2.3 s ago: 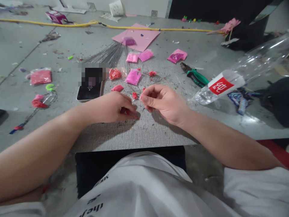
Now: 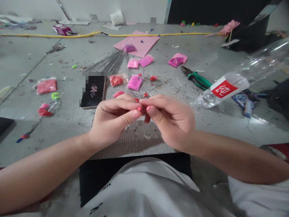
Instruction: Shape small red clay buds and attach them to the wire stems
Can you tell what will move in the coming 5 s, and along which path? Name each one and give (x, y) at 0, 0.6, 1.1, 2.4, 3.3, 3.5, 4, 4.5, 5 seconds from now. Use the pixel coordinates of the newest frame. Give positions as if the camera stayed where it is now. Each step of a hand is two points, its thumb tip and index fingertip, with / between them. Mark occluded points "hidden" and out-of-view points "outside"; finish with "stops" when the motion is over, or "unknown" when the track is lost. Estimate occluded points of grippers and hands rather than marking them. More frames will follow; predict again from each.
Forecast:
small red clay rose bud: (140, 109) (140, 112) (140, 112) (139, 106) (142, 112) (142, 113) (142, 114) (143, 116) (144, 117)
left hand: (139, 115)/(140, 108) (139, 116)/(144, 112) (140, 116)/(144, 112) (140, 108)/(145, 113) (144, 116)/(148, 112) (144, 117)/(147, 113) (145, 120)/(147, 115) (143, 122)/(146, 116) (142, 123)/(147, 120)
right hand: (147, 114)/(138, 106) (147, 117)/(138, 108) (147, 117)/(145, 102) (148, 119)/(147, 123) (146, 120)/(145, 122) (146, 121)/(145, 122) (146, 123)/(145, 123) (145, 122)/(145, 124) (144, 124)/(147, 128)

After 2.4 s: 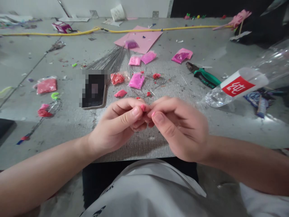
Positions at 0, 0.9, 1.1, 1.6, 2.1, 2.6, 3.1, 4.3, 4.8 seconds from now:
small red clay rose bud: (143, 108) (146, 114) (146, 115) (147, 117) (147, 118) (149, 120) (149, 124) (147, 130) (150, 126)
left hand: (144, 109)/(150, 115) (149, 119)/(154, 115) (148, 120)/(153, 116) (149, 123)/(153, 119) (148, 126)/(151, 119) (147, 127)/(152, 123) (146, 131)/(154, 127) (146, 135)/(154, 133) (148, 126)/(151, 129)
right hand: (154, 123)/(153, 127) (150, 124)/(150, 125) (151, 124)/(149, 125) (151, 126)/(150, 127) (150, 125)/(150, 128) (149, 128)/(152, 133) (148, 134)/(153, 139) (148, 141)/(155, 145) (162, 97)/(155, 102)

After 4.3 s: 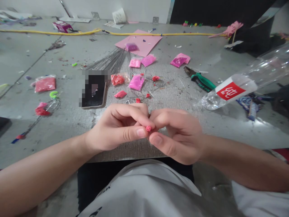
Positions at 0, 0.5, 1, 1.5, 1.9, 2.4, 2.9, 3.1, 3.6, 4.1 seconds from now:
small red clay rose bud: (149, 128) (150, 126) (144, 121) stops
red clay lump: (120, 95) (120, 95) (120, 95) (125, 92) (128, 91) (146, 102) hidden (136, 106) (119, 93) hidden
small red clay petal: hidden hidden hidden hidden hidden hidden hidden (152, 97) (148, 102) (148, 102)
left hand: (146, 134)/(155, 132) (147, 126)/(150, 129) (141, 119)/(142, 120) unknown
right hand: (149, 140)/(155, 143) (162, 99)/(155, 104) (159, 93)/(154, 97) (156, 92)/(150, 95) (152, 98)/(150, 97) (146, 103)/(145, 102) (146, 104)/(147, 104) (151, 97)/(153, 103) (147, 103)/(152, 103) (147, 104)/(147, 105)

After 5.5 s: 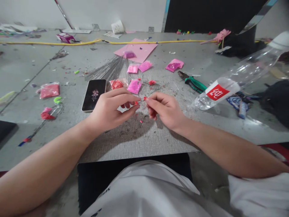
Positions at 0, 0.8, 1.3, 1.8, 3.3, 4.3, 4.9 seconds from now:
small red clay petal: (147, 101) (141, 106) (140, 107) (140, 108) (134, 115) (151, 115) (148, 104)
left hand: (138, 107)/(141, 102) (141, 109)/(142, 109) (140, 109)/(141, 110) (140, 108)/(136, 108) (139, 116)/(132, 125) (140, 120)/(138, 124) (139, 122)/(140, 120)
right hand: (144, 99)/(148, 108) (139, 109)/(136, 113) (138, 111)/(134, 109) (138, 111)/(140, 109) (140, 120)/(133, 117) (147, 115)/(149, 118) (146, 104)/(155, 109)

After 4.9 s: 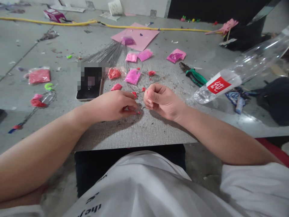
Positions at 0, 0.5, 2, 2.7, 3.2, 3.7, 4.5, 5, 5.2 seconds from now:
small red clay rose bud: (139, 113) (140, 113) (142, 103) (142, 106) (142, 109) (142, 110) (142, 114) (142, 116) (137, 103)
small red clay petal: (146, 93) (148, 91) (145, 106) hidden hidden hidden hidden hidden hidden
left hand: (136, 113)/(137, 111) (139, 113)/(142, 112) (140, 109)/(146, 101) (141, 113)/(145, 105) (141, 117)/(146, 109) (143, 116)/(149, 109) (142, 116)/(150, 112) (143, 120)/(149, 118) (137, 108)/(139, 105)
right hand: (145, 92)/(153, 100) (148, 88)/(155, 100) (143, 107)/(143, 122) (141, 109)/(142, 123) (142, 114)/(140, 124) (141, 117)/(139, 125) (137, 123)/(140, 126) (135, 126)/(144, 122) (141, 108)/(146, 114)

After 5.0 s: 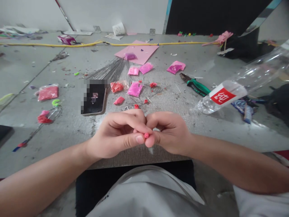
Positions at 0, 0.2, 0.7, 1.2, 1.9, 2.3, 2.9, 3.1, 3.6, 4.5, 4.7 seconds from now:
small red clay rose bud: (146, 136) (141, 122) (132, 97) (129, 95) (130, 96) (133, 99) (112, 76) (113, 76) (119, 81) (130, 90) (131, 91)
bunch of wire stems with red buds: (136, 107) (136, 107) (136, 107) (136, 107) (136, 107) (136, 107) (136, 107) (136, 107) (136, 107) (136, 120) (139, 120)
short wire stem with red bud: (146, 101) (146, 101) (146, 101) (148, 106) (144, 117) (142, 128) (143, 133) stops
left hand: (148, 141)/(154, 139) (141, 127)/(144, 124) (133, 101)/(132, 98) (130, 98)/(130, 97) (131, 98)/(131, 98) (133, 102)/(134, 101) (113, 78)/(113, 79) (115, 77)/(116, 80) (121, 79)/(121, 83) (134, 91)/(132, 94) (134, 92)/(132, 95)
right hand: (140, 148)/(149, 139) (145, 127)/(151, 130) (151, 99)/(148, 96) (147, 110)/(144, 104) (145, 122)/(143, 113) (143, 134)/(146, 135) (136, 102)/(138, 105) (128, 101)/(128, 101) (127, 99)/(127, 101) (139, 112)/(138, 111) (140, 111)/(140, 109)

